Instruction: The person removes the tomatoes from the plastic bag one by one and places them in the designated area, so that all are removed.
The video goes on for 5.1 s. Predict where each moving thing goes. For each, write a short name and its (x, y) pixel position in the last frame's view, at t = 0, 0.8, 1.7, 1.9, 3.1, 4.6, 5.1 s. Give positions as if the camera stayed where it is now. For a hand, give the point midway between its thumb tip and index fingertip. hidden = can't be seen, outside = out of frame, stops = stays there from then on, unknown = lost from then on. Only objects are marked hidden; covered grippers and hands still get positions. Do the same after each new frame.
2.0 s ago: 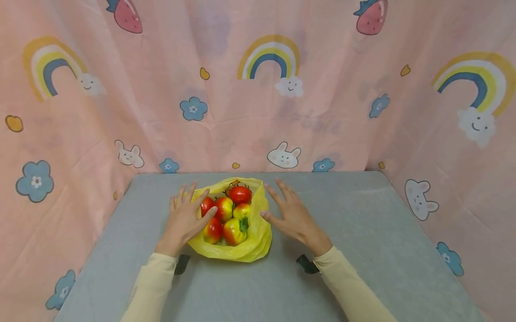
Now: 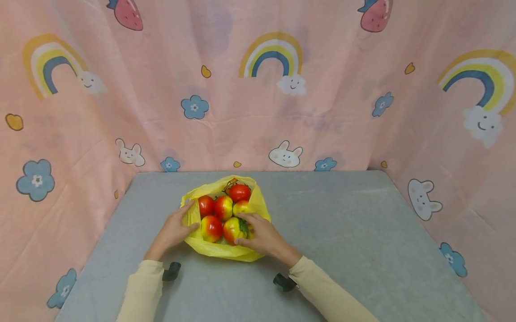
red and yellow tomato: (235, 231) (234, 231) (238, 219) (241, 217) (265, 206) (289, 192) (290, 191)
right hand: (243, 227) (240, 229) (243, 218) (245, 215) (269, 203) (294, 188) (294, 188)

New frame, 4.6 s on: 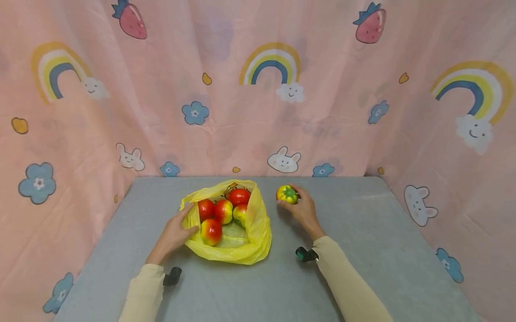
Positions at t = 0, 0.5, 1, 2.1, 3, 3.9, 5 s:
right hand: (292, 192) (293, 192) (293, 193) (298, 184) (273, 196) (245, 205) (252, 212)

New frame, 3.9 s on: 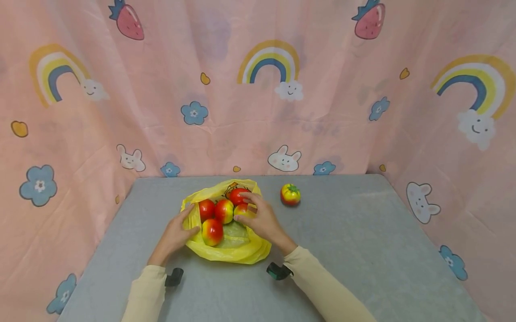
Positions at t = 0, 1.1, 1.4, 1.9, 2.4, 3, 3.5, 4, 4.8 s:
red and yellow tomato: (243, 213) (246, 212) (246, 213) (245, 213) (245, 210) (246, 207) (248, 205) (252, 202) (268, 199)
right hand: (245, 205) (252, 211) (252, 210) (252, 210) (251, 207) (254, 202) (258, 200) (258, 197) (274, 193)

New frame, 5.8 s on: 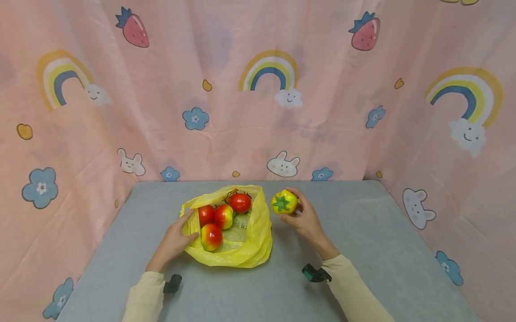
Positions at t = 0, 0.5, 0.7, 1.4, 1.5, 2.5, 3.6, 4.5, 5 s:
red and yellow tomato: (285, 202) (293, 200) (298, 198) (306, 199) (307, 199) (310, 198) stops
right hand: (290, 202) (297, 198) (303, 197) (312, 197) (313, 196) (319, 195) (317, 197) (319, 182) (311, 179)

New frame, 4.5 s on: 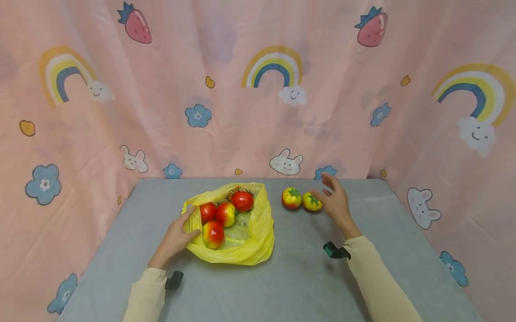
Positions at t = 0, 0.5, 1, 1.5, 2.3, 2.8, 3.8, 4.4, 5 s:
right hand: (323, 181) (314, 178) (294, 189) (269, 204) (241, 221) (227, 227) (218, 234) (223, 235) (226, 228)

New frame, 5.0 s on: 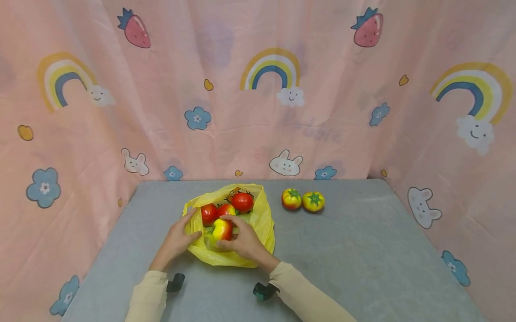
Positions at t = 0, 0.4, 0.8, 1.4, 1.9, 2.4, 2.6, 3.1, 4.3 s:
red and yellow tomato: (222, 231) (227, 226) (234, 224) (242, 222) (248, 219) (254, 217) (258, 217) (269, 213) (288, 216)
right hand: (226, 229) (233, 224) (239, 221) (248, 219) (254, 216) (261, 215) (266, 214) (276, 210) (295, 214)

